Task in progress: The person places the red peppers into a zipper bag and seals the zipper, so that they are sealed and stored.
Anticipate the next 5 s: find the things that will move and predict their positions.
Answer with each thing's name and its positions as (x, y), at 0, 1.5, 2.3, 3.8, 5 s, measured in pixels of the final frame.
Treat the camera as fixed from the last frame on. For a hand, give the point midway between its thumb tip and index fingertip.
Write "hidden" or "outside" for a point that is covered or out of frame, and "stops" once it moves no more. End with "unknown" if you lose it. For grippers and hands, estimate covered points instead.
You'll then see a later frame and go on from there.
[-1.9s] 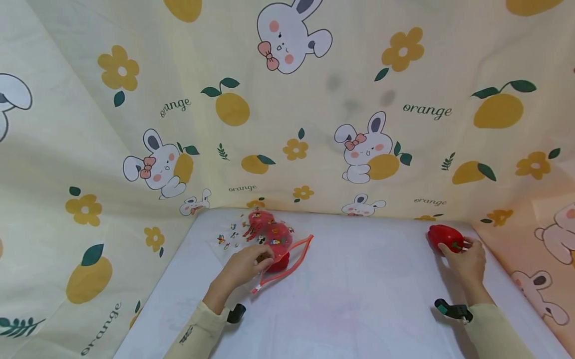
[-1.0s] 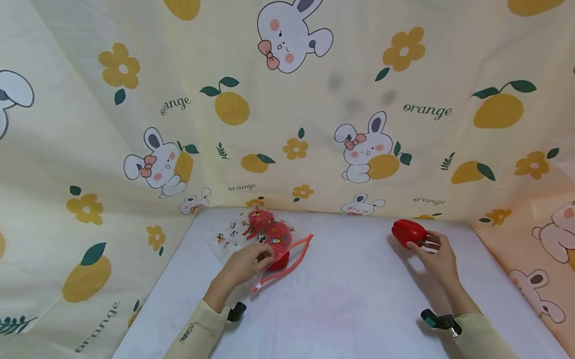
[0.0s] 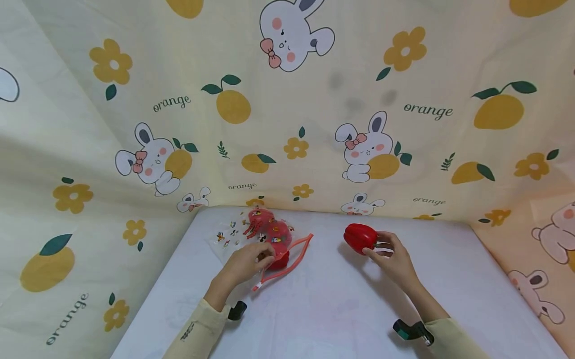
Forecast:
red bell pepper: (360, 237) (308, 260) (297, 259) (290, 260) (283, 252)
right hand: (376, 241) (323, 261) (310, 260) (307, 264) (299, 253)

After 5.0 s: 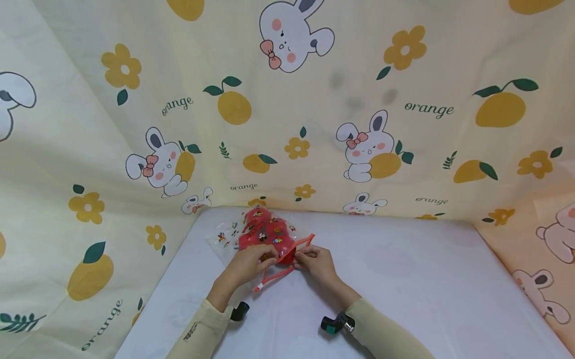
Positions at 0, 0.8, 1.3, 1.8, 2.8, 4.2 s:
left hand: (283, 261) (283, 262) (282, 264) (273, 271) (262, 290) (271, 286)
right hand: (301, 253) (298, 251) (302, 255) (295, 272) (274, 291) (274, 281)

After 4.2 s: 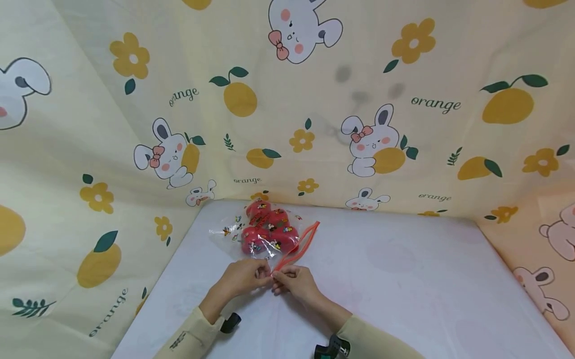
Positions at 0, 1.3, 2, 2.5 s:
right hand: (278, 275) (290, 259) (305, 250) (323, 240)

